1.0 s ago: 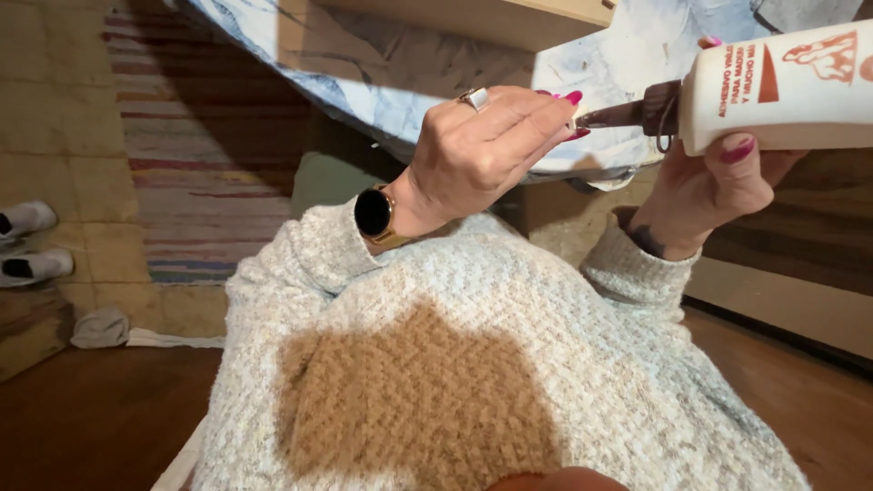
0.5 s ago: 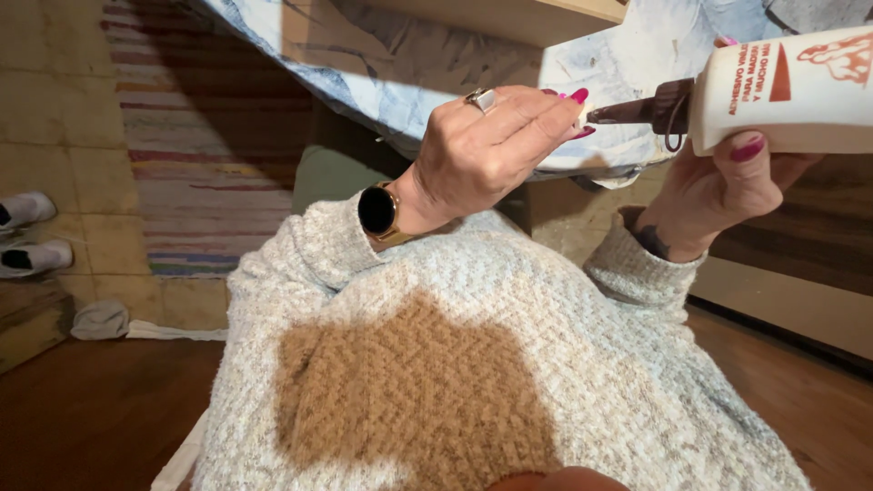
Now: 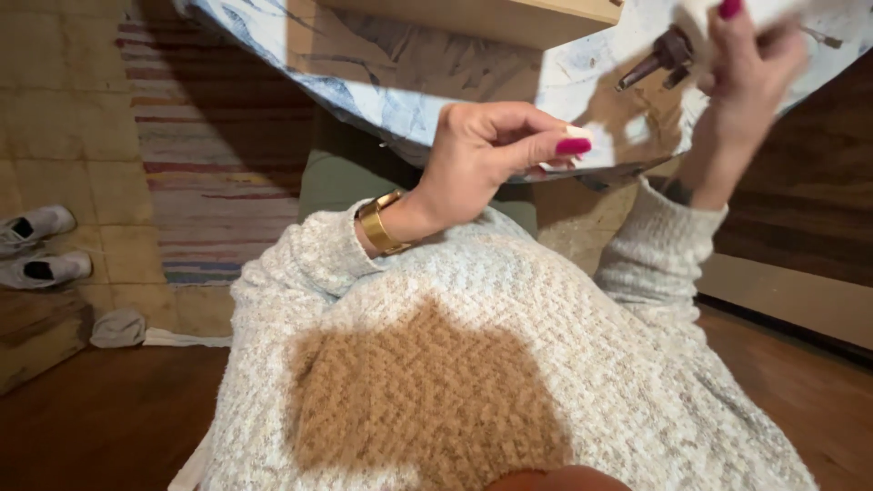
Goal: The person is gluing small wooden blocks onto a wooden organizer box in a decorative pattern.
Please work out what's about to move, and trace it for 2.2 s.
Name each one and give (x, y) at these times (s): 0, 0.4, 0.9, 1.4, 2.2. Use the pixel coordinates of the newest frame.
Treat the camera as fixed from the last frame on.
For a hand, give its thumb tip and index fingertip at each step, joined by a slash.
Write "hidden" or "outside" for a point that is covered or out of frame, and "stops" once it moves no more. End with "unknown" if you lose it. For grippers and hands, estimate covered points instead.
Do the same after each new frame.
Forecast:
white glue bottle with brown nozzle: (709, 27) (694, 9) stops
small wooden block: (576, 132) (581, 131) (602, 129) (604, 134) (595, 25)
thin wooden stick: hidden hidden (805, 141) (804, 161) (809, 38)
left hand: (563, 140)/(574, 133) (546, 121)/(569, 136) (563, 124)/(583, 139) (570, 131)/(588, 150) (552, 143)/(556, 104)
right hand: (729, 19)/outside (712, 41)/(718, 33) (609, 142)/(627, 117) (610, 133)/(625, 117) (611, 20)/(625, 12)

